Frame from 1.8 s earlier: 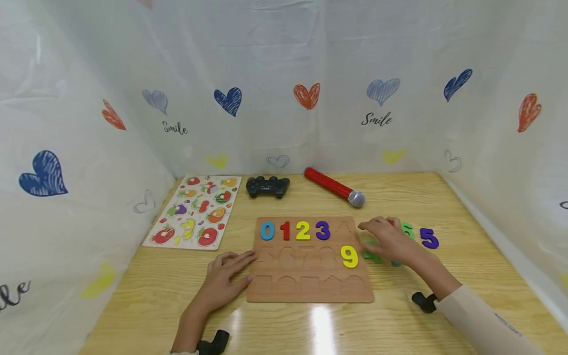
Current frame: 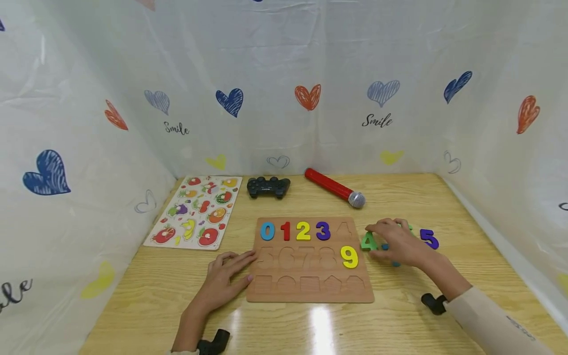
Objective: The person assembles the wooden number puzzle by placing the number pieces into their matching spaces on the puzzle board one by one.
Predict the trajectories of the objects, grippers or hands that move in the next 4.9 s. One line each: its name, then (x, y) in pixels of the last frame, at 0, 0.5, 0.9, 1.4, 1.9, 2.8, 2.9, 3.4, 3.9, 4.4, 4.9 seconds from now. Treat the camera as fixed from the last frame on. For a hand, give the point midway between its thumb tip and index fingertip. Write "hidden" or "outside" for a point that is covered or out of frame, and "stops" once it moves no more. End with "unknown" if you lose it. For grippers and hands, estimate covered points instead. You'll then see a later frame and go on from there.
green number 4 piece: (368, 242) (365, 237) (360, 233) (353, 231) (348, 229) stops
right hand: (367, 244) (363, 238) (359, 236) (352, 233) (347, 232) (342, 232) (341, 232) (341, 232) (354, 232) (371, 234) (381, 236)

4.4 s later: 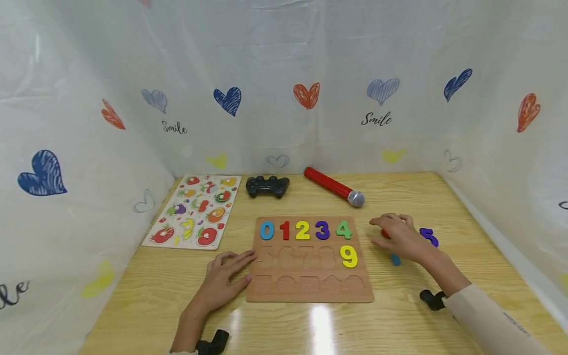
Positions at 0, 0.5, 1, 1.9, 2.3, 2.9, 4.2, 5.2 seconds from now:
purple number 5 piece: (429, 237) (429, 237) (429, 238) (429, 240) (430, 238) (429, 236) (422, 238) (404, 238)
right hand: (371, 234) (381, 235) (393, 238) (417, 238) (422, 239) (424, 237) (417, 239) (399, 241)

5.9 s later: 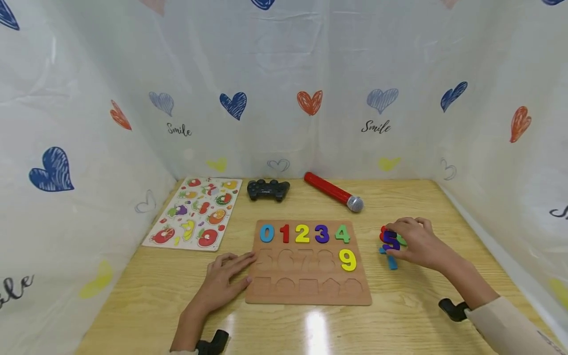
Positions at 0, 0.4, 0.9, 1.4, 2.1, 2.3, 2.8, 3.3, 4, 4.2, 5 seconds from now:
purple number 5 piece: (390, 241) (379, 241) (371, 241) (363, 243) (351, 244) (348, 244) (340, 246) (335, 247) (324, 249) (320, 249) (306, 252)
right hand: (385, 244) (375, 244) (367, 243) (358, 245) (344, 247) (343, 248) (336, 249) (330, 250) (317, 252) (314, 252) (299, 255)

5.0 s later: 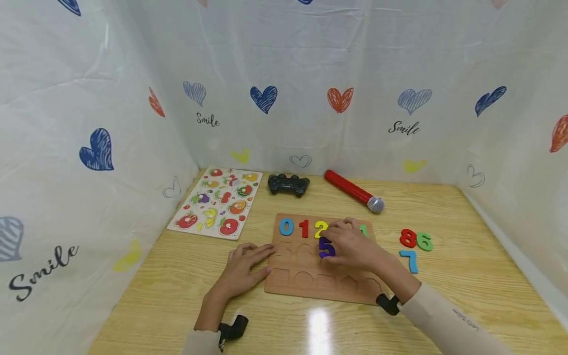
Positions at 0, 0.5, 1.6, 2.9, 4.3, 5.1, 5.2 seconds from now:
purple number 5 piece: (327, 248) (318, 248) (293, 249) (284, 251) stops
right hand: (320, 251) (310, 251) (284, 251) (276, 252) (334, 247) (367, 247) (372, 246)

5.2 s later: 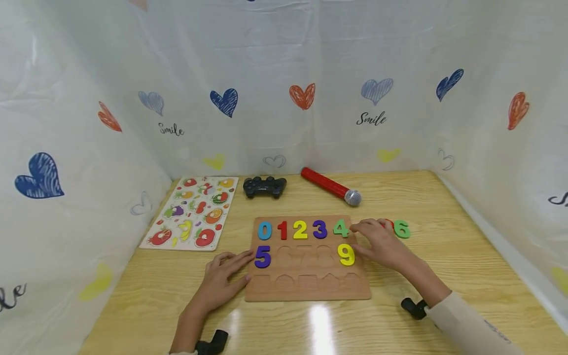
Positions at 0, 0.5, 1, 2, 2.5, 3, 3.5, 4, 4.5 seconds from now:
green number 6 piece: (402, 229) hidden hidden (403, 228) (403, 228) (401, 229) (393, 231) (385, 232) (377, 234)
right hand: (350, 241) (368, 237) (381, 234) (400, 229) (401, 230) (401, 231) (393, 233) (385, 235) (378, 237)

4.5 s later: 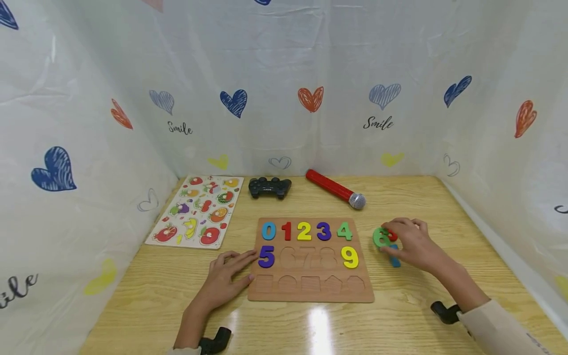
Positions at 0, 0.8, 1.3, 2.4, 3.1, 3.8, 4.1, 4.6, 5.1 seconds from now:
green number 6 piece: (382, 238) (367, 240) (360, 241) (342, 245) (330, 247) (318, 249) (313, 250) (304, 251) (297, 253)
right hand: (382, 241) (366, 243) (358, 244) (340, 250) (327, 251) (315, 253) (309, 254) (300, 255) (293, 256)

